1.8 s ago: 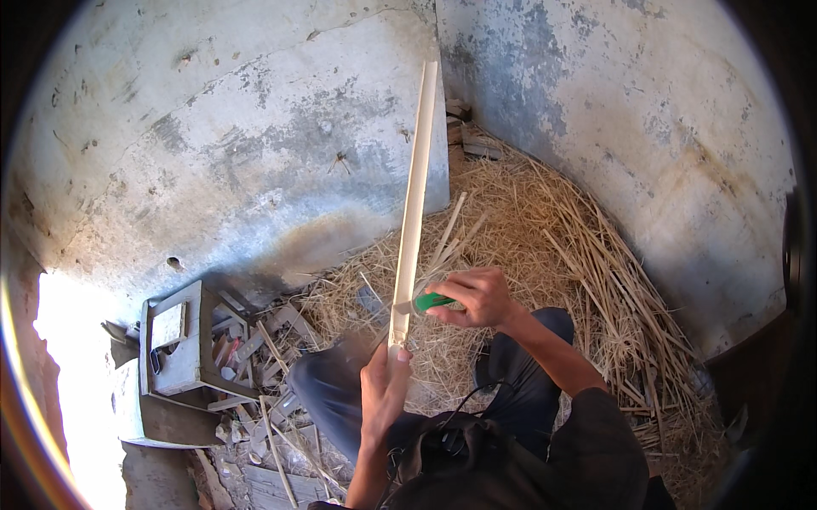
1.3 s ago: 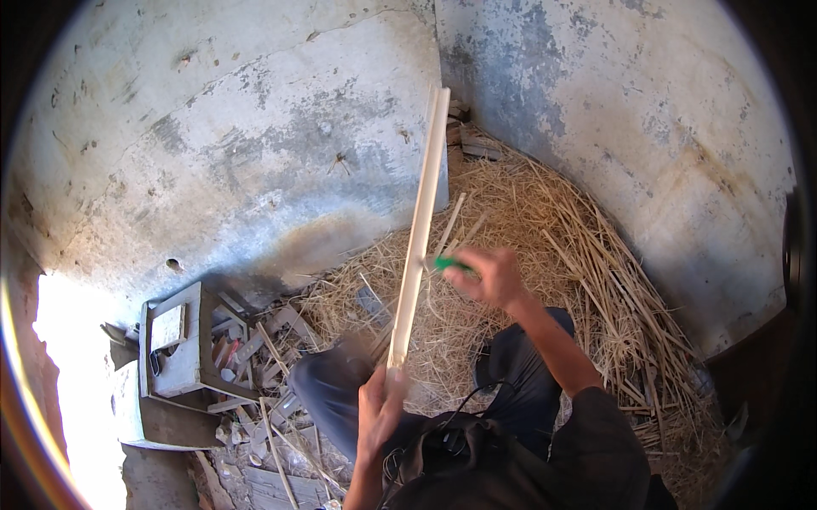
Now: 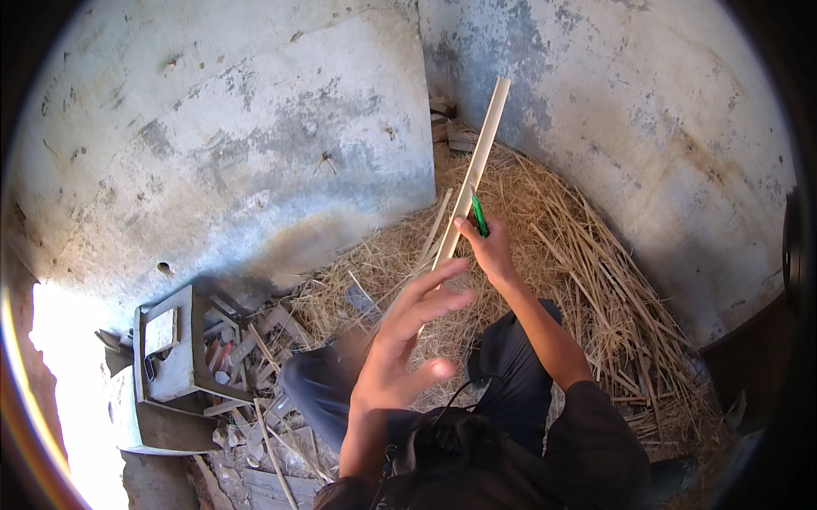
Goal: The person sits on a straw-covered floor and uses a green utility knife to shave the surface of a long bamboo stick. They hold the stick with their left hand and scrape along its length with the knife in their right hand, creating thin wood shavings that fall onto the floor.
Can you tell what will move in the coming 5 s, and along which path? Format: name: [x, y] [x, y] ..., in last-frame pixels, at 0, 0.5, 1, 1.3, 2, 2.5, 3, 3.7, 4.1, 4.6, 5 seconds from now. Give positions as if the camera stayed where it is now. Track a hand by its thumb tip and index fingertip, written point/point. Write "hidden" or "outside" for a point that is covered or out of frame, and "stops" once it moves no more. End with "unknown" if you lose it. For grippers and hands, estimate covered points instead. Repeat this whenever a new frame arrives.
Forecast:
long split bamboo stick: [462, 210] [462, 210] [462, 209] [461, 209] [462, 213] [446, 217] [444, 221] [444, 238] [434, 255] [443, 230] [435, 239]
green utility knife: [479, 214] [478, 217] [477, 216] [475, 216] [482, 214] [454, 245] [444, 291] [445, 292] [489, 256] [440, 317] [442, 308]
left hand: [452, 360]/[470, 292] outside/[732, 392] outside/[728, 443] outside/[721, 429] [410, 270]/[403, 268] [408, 313]/[426, 315] [407, 327]/[420, 337] [405, 336]/[419, 341] [404, 356]/[406, 348] [410, 348]/[411, 336] [407, 351]/[408, 342]
right hand: [457, 219]/[459, 229] [457, 224]/[461, 238] [456, 223]/[464, 239] [454, 223]/[459, 238] [458, 219]/[459, 229] [456, 255]/[450, 243] [436, 300]/[439, 279] [439, 299]/[444, 280] [481, 260]/[479, 243] [434, 326]/[436, 306] [436, 319]/[438, 296]

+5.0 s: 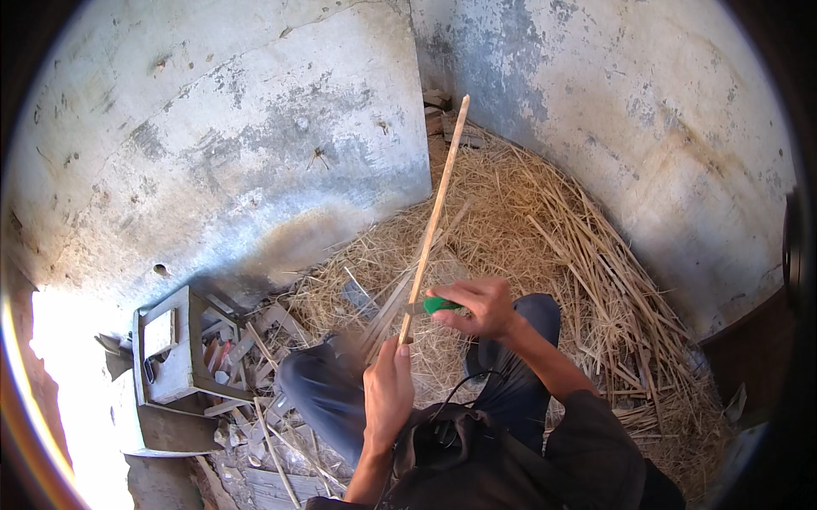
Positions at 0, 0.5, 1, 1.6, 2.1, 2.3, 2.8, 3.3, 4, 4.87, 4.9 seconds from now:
long split bamboo stick: [430, 235] [437, 267] [426, 290] [406, 263] [416, 243] [415, 243] [414, 251] [418, 282] [400, 286] [425, 237] [424, 237]
green utility knife: [438, 305] [483, 238] [492, 185] [439, 283] [424, 314] [425, 312] [428, 305] [467, 237] [491, 200] [433, 318] [433, 317]
left hand: [403, 349]/[404, 339] [402, 374]/[405, 365] [391, 385]/[404, 386] [380, 365]/[408, 372] [389, 362]/[400, 366] [390, 363]/[399, 367] [390, 364]/[395, 368] [388, 387]/[390, 393] [373, 386]/[388, 397] [396, 367]/[399, 373] [397, 368]/[400, 373]
right hand: [432, 315]/[434, 292] [477, 241]/[479, 227] [484, 187]/[488, 180] [433, 295]/[438, 281] [420, 326]/[426, 304] [420, 323]/[426, 301] [423, 317]/[432, 296] [454, 249]/[463, 239] [482, 204]/[484, 209] [425, 331]/[436, 308] [426, 331]/[436, 308]

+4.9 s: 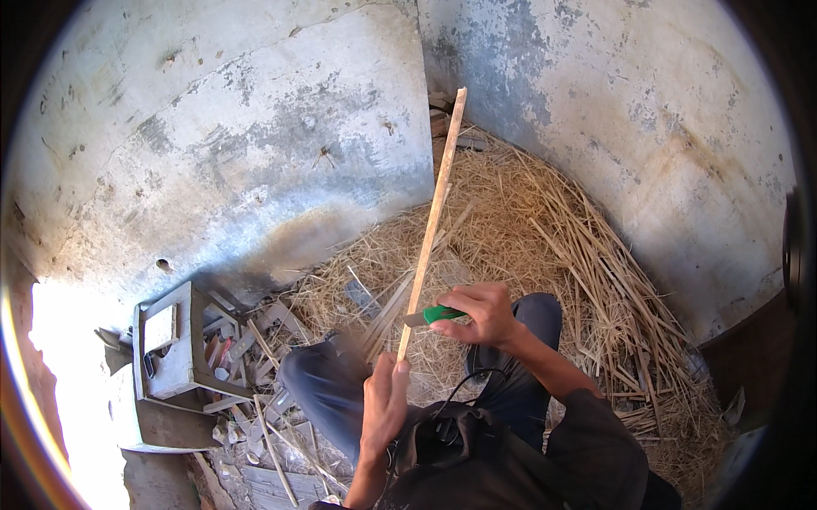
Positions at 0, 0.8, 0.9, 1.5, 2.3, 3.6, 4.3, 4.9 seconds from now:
long split bamboo stick: [430, 235] [427, 251] [424, 255] [420, 284] [426, 249] [426, 254] [434, 300] [418, 247]
green utility knife: [438, 314] [453, 280] [450, 282] [477, 189] [450, 286] [442, 287] [493, 186] [449, 292]
left hand: [401, 364]/[404, 369] [397, 372]/[403, 377] [397, 376]/[402, 381] [393, 389]/[397, 406] [388, 359]/[406, 378] [392, 363]/[407, 382] [389, 393]/[404, 413] [387, 365]/[398, 379]
right hand: [430, 327]/[441, 304] [439, 297]/[453, 279] [441, 293]/[455, 276] [466, 195]/[473, 191] [444, 295]/[447, 283] [434, 298]/[445, 282] [483, 191]/[489, 190] [439, 302]/[441, 286]

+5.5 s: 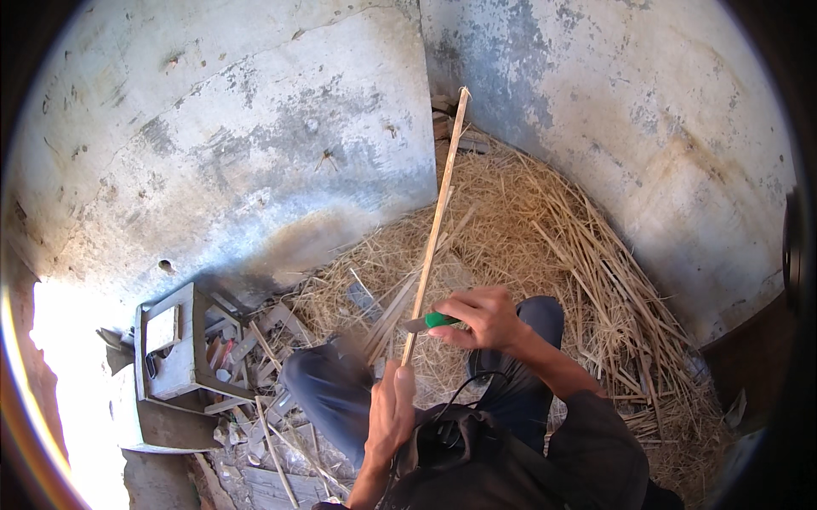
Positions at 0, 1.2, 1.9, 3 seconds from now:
long split bamboo stick: [434, 240] [416, 284] [372, 287] [429, 276]
green utility knife: [438, 320] [450, 253] [475, 212] [457, 245]
left hand: [400, 367]/[410, 381] [380, 390]/[396, 415] [355, 386]/[383, 406] [407, 355]/[413, 363]
right hand: [430, 334]/[437, 315] [440, 264]/[448, 251] [454, 219]/[455, 226] [435, 260]/[434, 263]

